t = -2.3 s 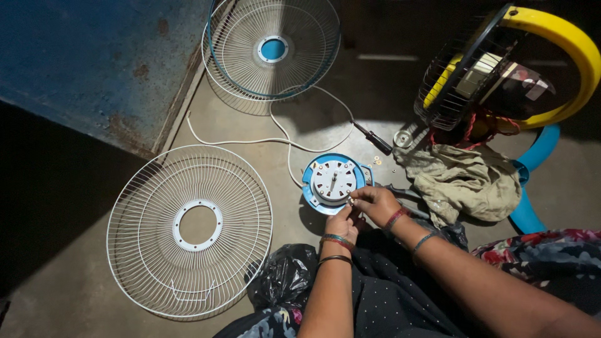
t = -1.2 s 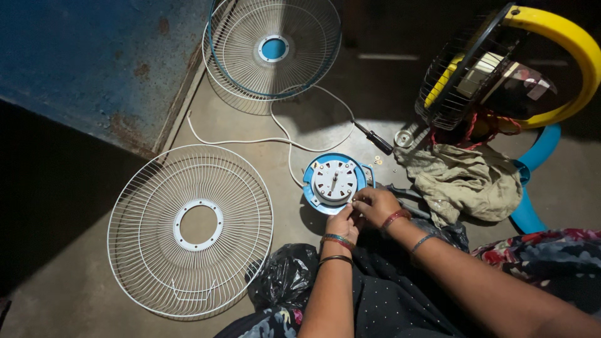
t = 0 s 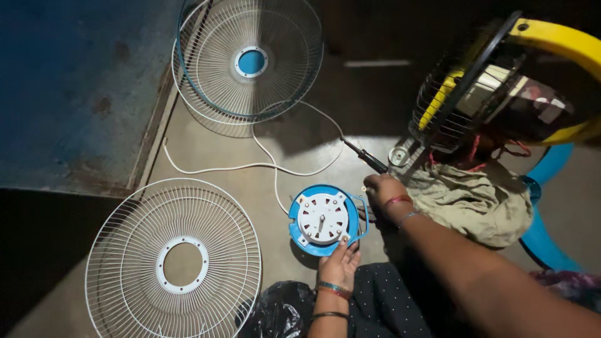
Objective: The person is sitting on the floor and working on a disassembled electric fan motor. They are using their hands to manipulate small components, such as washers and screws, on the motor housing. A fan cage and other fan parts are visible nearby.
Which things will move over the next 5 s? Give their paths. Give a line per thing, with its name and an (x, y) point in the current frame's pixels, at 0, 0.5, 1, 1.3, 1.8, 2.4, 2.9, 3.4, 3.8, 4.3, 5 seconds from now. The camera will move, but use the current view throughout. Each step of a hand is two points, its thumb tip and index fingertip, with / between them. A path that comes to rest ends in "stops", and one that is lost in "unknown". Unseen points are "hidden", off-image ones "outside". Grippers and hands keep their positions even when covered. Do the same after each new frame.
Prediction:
fan motor in blue housing: (323, 219) (322, 220) (320, 218) (321, 211) (324, 208) (324, 210) (325, 210) (325, 211) (325, 209) stops
left hand: (343, 243)/(346, 238) (341, 242)/(341, 237) (340, 242)/(341, 237) (342, 234)/(343, 230) (346, 229)/(345, 224) stops
right hand: (368, 189)/(367, 182) (367, 185)/(365, 185) (389, 176)/(390, 176) (425, 183)/(424, 181) (389, 237)/(387, 230) (353, 240)/(352, 232) (348, 239)/(347, 230) (344, 242)/(349, 240) (342, 242)/(348, 237) (341, 240)/(347, 234) (342, 242)/(343, 231)

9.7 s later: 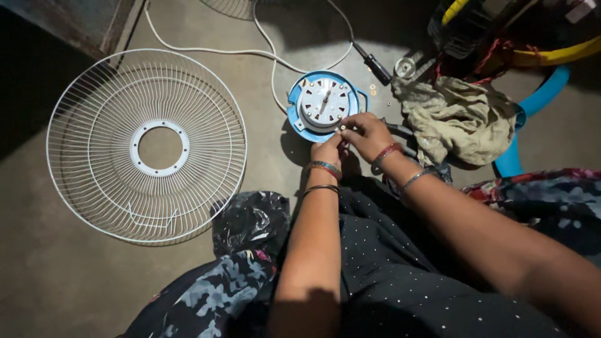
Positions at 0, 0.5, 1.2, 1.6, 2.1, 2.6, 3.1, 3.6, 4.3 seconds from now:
right hand: (344, 131)/(344, 122) (342, 133)/(350, 130) (341, 132)/(350, 130) (341, 136)/(355, 132) (341, 139)/(357, 139) (355, 140)/(351, 129) (355, 140)/(356, 130) (357, 141)/(354, 139) (357, 141)/(358, 137)

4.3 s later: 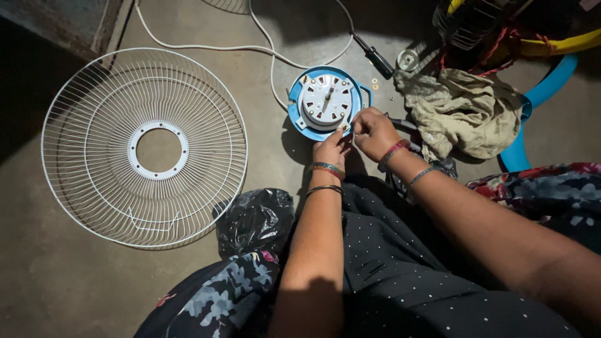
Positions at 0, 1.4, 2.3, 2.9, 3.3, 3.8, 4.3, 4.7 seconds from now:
right hand: (358, 136)/(359, 132) (356, 136)/(354, 134) (346, 131)/(345, 122) (344, 122)/(353, 121) (345, 126)/(352, 123) (346, 131)/(353, 125) (343, 126)/(355, 124) (342, 122)/(352, 118)

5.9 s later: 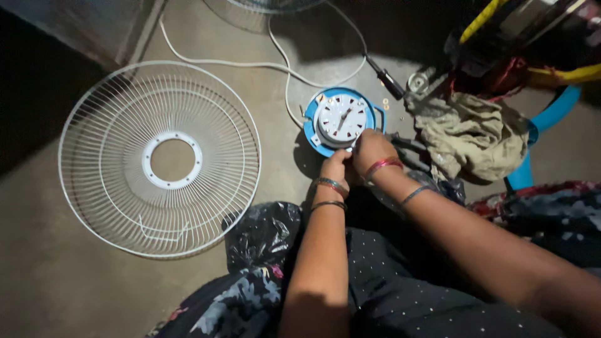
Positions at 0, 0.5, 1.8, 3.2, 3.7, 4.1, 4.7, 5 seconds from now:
fan motor in blue housing: (340, 120) (340, 119) (325, 126) (339, 107) stops
beige cloth rag: (471, 137) (471, 137) (471, 137) (492, 136) (484, 144) (520, 141) (523, 155) (523, 155)
black-handled pliers: (408, 148) hidden (392, 128) (458, 108) stops
blue fan blade: (533, 131) (533, 131) (533, 131) (533, 131) (533, 131) (533, 131) (515, 127) (505, 132)
left hand: (347, 152)/(351, 149) (333, 143)/(319, 131) (293, 124)/(292, 116) (355, 72)/(354, 63) (398, 76)/(398, 72) (406, 114)/(407, 112) (404, 125)/(402, 122) (399, 150)/(393, 149)
right hand: (358, 149)/(367, 143) (379, 131)/(385, 112) (395, 158)/(402, 149) (435, 128)/(443, 117) (519, 132)/(521, 124) (441, 146)/(460, 116) (449, 141)/(462, 120) (446, 131)/(445, 117)

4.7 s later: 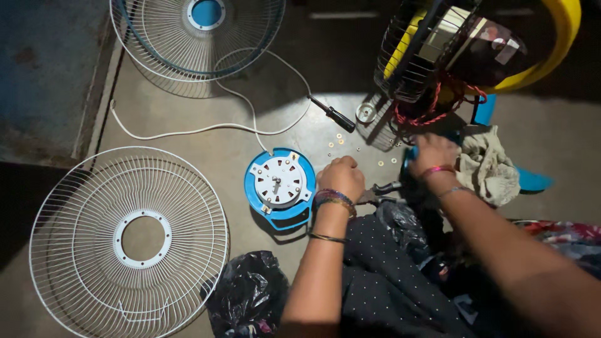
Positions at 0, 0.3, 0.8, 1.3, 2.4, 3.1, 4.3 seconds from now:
long metal screw: (327, 188) (327, 188) (327, 188) (327, 188) (327, 188) hidden (340, 193)
left hand: (354, 170)/(354, 165) (356, 194)/(352, 191) (355, 209)/(352, 201) (352, 213)/(347, 204) (336, 224)/(330, 216) (342, 219)/(339, 224) (335, 224)/(337, 228)
right hand: (410, 164)/(417, 140) (407, 152)/(402, 137) (367, 156)/(366, 149) (378, 156)/(376, 149) (340, 184)/(345, 174) (333, 185)/(341, 179) (338, 194)/(336, 188)

